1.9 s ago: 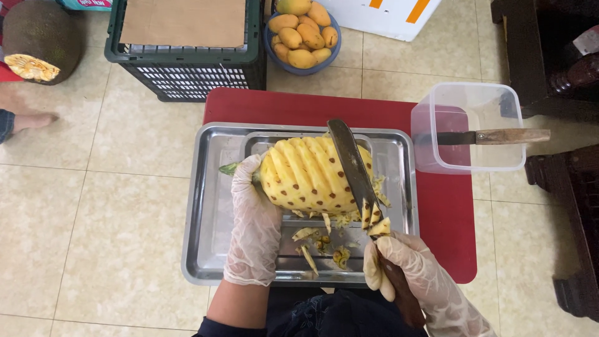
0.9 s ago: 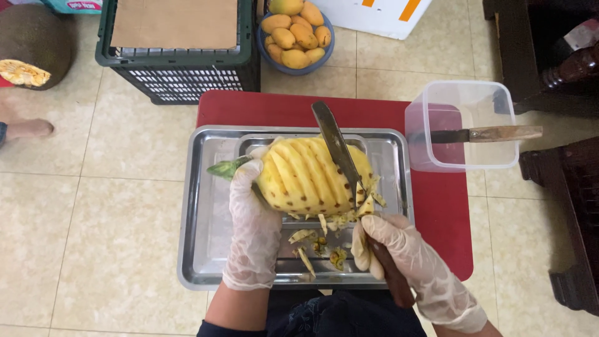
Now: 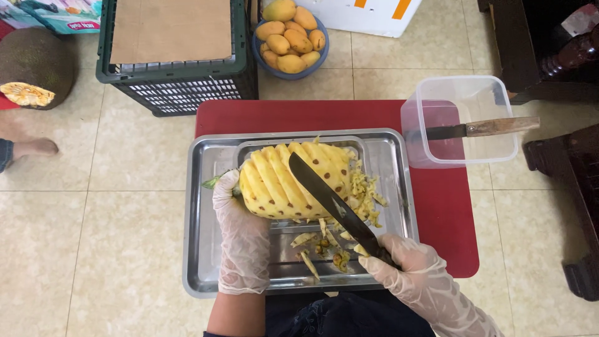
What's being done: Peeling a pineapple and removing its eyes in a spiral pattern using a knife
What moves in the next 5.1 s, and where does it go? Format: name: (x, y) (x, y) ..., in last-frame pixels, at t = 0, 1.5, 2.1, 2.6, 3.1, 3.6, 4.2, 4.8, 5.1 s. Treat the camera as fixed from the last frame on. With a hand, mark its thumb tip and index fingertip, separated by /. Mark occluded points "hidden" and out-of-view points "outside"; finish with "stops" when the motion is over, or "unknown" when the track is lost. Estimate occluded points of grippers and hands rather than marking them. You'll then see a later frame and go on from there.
peeled pineapple with green stem: (294, 181) (302, 178) (294, 177) (295, 179) (298, 182) (301, 184) (306, 188) stops
large knife with dark blade and red-brown handle: (367, 240) (386, 220) (369, 230) (369, 230) (376, 232) (374, 232) (372, 227) (366, 210) (364, 205)
left hand: (237, 172)/(243, 162) (246, 167)/(254, 157) (240, 168)/(245, 164) (240, 168)/(251, 162) (242, 168)/(257, 159) (249, 169)/(255, 163) (254, 173)/(265, 161) (256, 173)/(270, 157) (254, 176)/(265, 161)
right hand: (364, 259)/(365, 256) (388, 237)/(373, 272) (370, 250)/(366, 268) (370, 250)/(366, 273) (381, 249)/(371, 281) (378, 248)/(369, 281) (374, 239)/(365, 276) (369, 220)/(359, 255) (367, 226)/(359, 250)

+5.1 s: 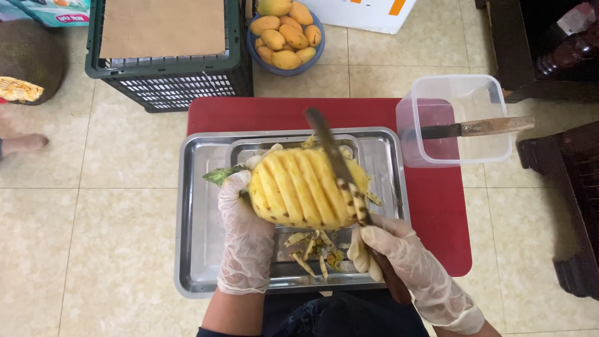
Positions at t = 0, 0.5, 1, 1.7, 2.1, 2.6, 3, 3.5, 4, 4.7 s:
peeled pineapple with green stem: (304, 188) (288, 180) (285, 181) (292, 184) (294, 188) (292, 181) (293, 179) (294, 182) (293, 185) (295, 191)
large knife with dark blade and red-brown handle: (359, 206) (368, 226) (360, 233) (375, 226) (371, 221) (380, 230) (369, 235) (359, 225) (376, 233) (364, 225)
left hand: (248, 177)/(259, 161) (234, 172)/(244, 159) (230, 177)/(247, 152) (237, 174)/(255, 161) (244, 174)/(253, 167) (241, 171)/(255, 163) (243, 171)/(259, 161) (246, 178)/(251, 170) (248, 174)/(260, 165) (254, 176)/(263, 167)
right hand: (362, 228)/(355, 252) (366, 250)/(364, 244) (357, 253)/(356, 260) (383, 237)/(370, 279) (378, 231)/(369, 276) (380, 248)/(373, 241) (368, 253)/(373, 260) (353, 237)/(353, 245) (383, 246)/(375, 278) (367, 234)/(365, 273)

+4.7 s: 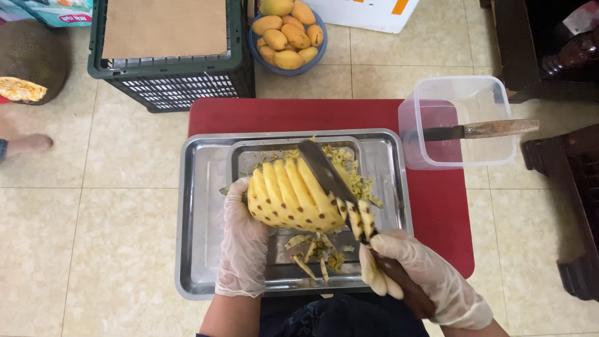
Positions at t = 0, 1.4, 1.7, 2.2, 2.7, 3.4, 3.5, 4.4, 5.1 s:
peeled pineapple with green stem: (296, 194) (284, 203) (289, 213) (274, 221) (302, 230) (289, 239) (280, 252) (271, 217) (291, 216)
large knife with dark blade and red-brown handle: (365, 230) (351, 213) (348, 222) (363, 214) (362, 205) (346, 194) (356, 209) (306, 276) (312, 252)
left hand: (255, 179)/(264, 170) (228, 196)/(229, 190) (243, 201)/(237, 190) (223, 215)/(224, 205) (236, 227)/(247, 212) (210, 270)/(211, 223) (210, 256)/(210, 219) (231, 228)/(220, 197) (272, 227)/(245, 204)
right hand: (368, 239)/(366, 279) (355, 196)/(342, 232) (350, 203)/(337, 244) (365, 208)/(349, 236) (359, 210)/(338, 218) (356, 218)/(344, 228) (353, 219)/(342, 229) (301, 301)/(301, 271) (316, 280)/(305, 264)

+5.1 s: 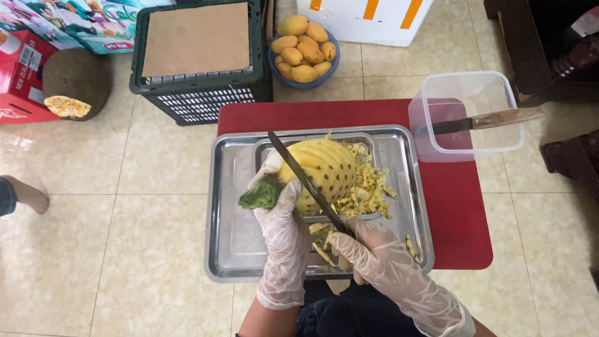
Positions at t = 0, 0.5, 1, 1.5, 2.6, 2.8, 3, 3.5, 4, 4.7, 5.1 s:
peeled pineapple with green stem: (313, 175) (318, 174) (323, 181) (327, 185) (295, 180) (293, 182) (292, 180) (286, 176) (290, 177) (280, 176) (288, 177)
large knife with dark blade and red-brown handle: (331, 215) (363, 223) (354, 227) (343, 215) (327, 225) (366, 208) (352, 225) (369, 222) (373, 202) (348, 218) (314, 230)
left hand: (297, 183)/(275, 166) (308, 180)/(288, 162) (291, 178)/(280, 161) (305, 188)/(283, 166) (274, 182)/(254, 168) (270, 183)/(251, 170) (263, 181)/(247, 169) (243, 185)/(239, 172) (241, 185)/(238, 174) (234, 186)/(231, 171) (241, 186)/(242, 166)
right hand: (335, 236)/(325, 229) (369, 259)/(358, 280) (366, 229)/(350, 278) (351, 213)/(338, 264) (331, 235)/(331, 263) (361, 213)/(357, 233) (351, 242)/(349, 252) (387, 216)/(377, 278) (389, 193)/(368, 241) (352, 241)/(344, 261) (317, 249)/(312, 242)

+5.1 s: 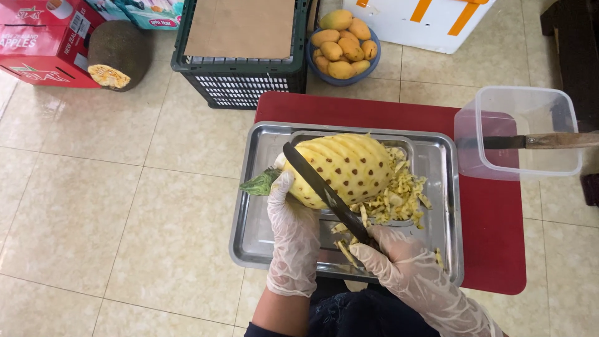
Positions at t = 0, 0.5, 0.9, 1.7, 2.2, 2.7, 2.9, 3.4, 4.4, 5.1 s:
peeled pineapple with green stem: (336, 170) (338, 170) (343, 173) (350, 174) (350, 174) (351, 179) (349, 181) (334, 178) (328, 175) (339, 180)
large knife with dark blade and red-brown handle: (356, 227) (354, 227) (354, 227) (378, 222) (373, 221) (369, 212) (364, 207) (387, 186) (354, 226) (354, 222)
left hand: (290, 174)/(290, 154) (290, 175)/(292, 155) (297, 180)/(294, 159) (301, 173)/(295, 157) (301, 173)/(296, 158) (307, 178)/(301, 164) (307, 182)/(302, 164) (292, 181)/(287, 165) (278, 178)/(276, 171) (291, 184)/(287, 167)
right hand: (359, 247)/(351, 239) (357, 247)/(349, 231) (356, 250)/(346, 234) (387, 223)/(372, 271) (382, 221)/(366, 265) (378, 215)/(363, 260) (371, 204)/(351, 243) (392, 206)/(372, 237) (360, 251)/(353, 255) (355, 244)/(357, 257)

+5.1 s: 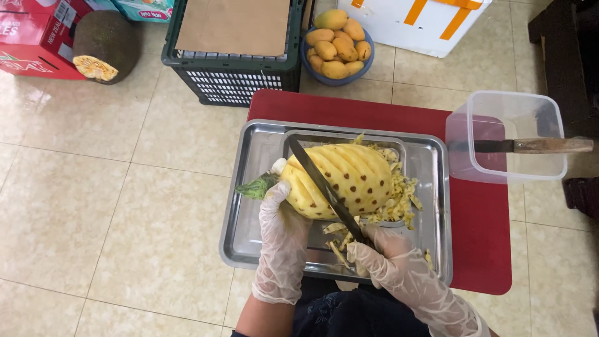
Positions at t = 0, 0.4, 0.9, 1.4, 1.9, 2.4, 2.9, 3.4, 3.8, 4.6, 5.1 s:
peeled pineapple with green stem: (335, 181) (337, 179) (333, 180) (333, 181) (338, 183) (333, 178) (325, 173) (326, 175) (328, 176) (334, 179) (337, 183)
large knife with dark blade and red-brown handle: (349, 223) (347, 208) (377, 231) (370, 231) (367, 226) (402, 207) (372, 235) (370, 234) (364, 228) (391, 233) (384, 227)
left hand: (287, 184)/(282, 167) (293, 189)/(285, 166) (282, 178)/(280, 165) (284, 179)/(280, 166) (288, 181)/(283, 167) (294, 182)/(286, 163) (277, 173)/(273, 160) (275, 176)/(272, 162) (279, 181)/(274, 164) (286, 178)/(282, 163) (288, 180)/(285, 165)
right hand: (350, 245)/(352, 258) (350, 227)/(346, 246) (384, 232)/(362, 268) (377, 236)/(363, 279) (376, 231)/(361, 276) (408, 221)/(386, 254) (371, 256)/(371, 258) (368, 254)/(372, 258) (360, 247)/(358, 252) (396, 238)/(385, 279) (389, 232)/(376, 275)

